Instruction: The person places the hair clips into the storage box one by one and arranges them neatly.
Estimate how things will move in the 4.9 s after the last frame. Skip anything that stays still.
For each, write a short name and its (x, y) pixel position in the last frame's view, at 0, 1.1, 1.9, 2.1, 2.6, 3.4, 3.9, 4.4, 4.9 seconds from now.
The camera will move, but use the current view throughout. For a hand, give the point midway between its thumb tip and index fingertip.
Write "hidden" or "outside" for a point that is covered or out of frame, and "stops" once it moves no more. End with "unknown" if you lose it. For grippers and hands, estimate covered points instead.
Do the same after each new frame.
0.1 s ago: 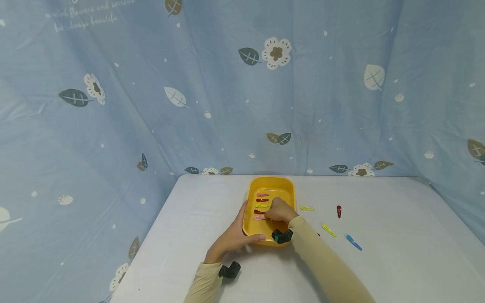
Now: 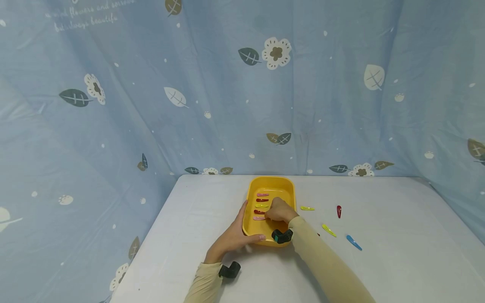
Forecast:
right hand: (266, 218) (266, 208) (307, 188) (319, 190) (336, 197) (344, 213) (343, 220) stops

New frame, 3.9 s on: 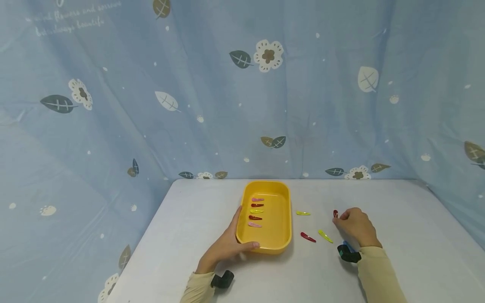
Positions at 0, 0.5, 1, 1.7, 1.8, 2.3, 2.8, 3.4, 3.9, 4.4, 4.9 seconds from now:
red hair clip: (336, 215) (334, 214) (333, 215) (331, 216) (330, 215) (329, 215) (328, 215) (329, 215) (327, 215) (324, 210) (317, 207)
right hand: (339, 225) (339, 226) (341, 226) (341, 225) (340, 225) (340, 225) (338, 224) (338, 224) (337, 223) (333, 218) (326, 214)

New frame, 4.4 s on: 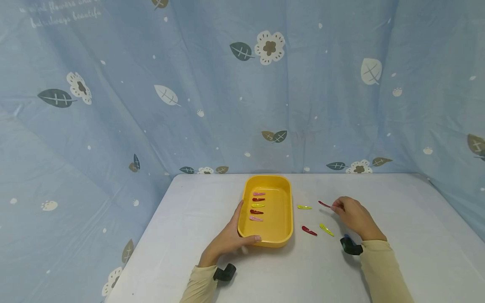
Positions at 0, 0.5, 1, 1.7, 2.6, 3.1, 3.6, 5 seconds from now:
red hair clip: (325, 205) (319, 201) (306, 202) (281, 203) (259, 214) (254, 219) (252, 223) (254, 226)
right hand: (334, 212) (327, 209) (314, 208) (289, 210) (266, 219) (260, 224) stops

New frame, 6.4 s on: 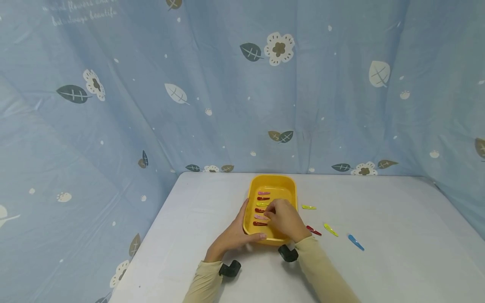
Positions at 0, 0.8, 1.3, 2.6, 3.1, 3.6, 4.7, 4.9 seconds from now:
right hand: (264, 217) (302, 201) (319, 197) (321, 208) (316, 211) stops

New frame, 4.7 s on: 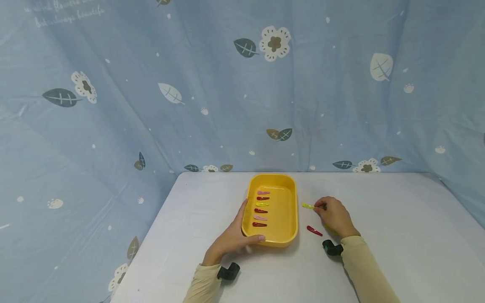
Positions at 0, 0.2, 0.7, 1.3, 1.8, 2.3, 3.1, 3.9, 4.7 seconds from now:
yellow hair clip: (308, 206) (308, 206) (309, 203) (305, 196) (298, 195) (288, 200) (274, 208) (259, 218) (255, 225)
right hand: (315, 212) (316, 211) (316, 207) (313, 201) (306, 200) (295, 204) (281, 213) (265, 223) (260, 229)

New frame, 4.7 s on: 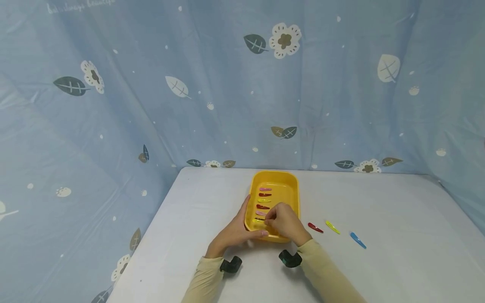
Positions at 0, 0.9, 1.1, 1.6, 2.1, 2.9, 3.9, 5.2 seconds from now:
right hand: (264, 225) (265, 230) (265, 230) (265, 229) (275, 209) (317, 214) (323, 234) (322, 234)

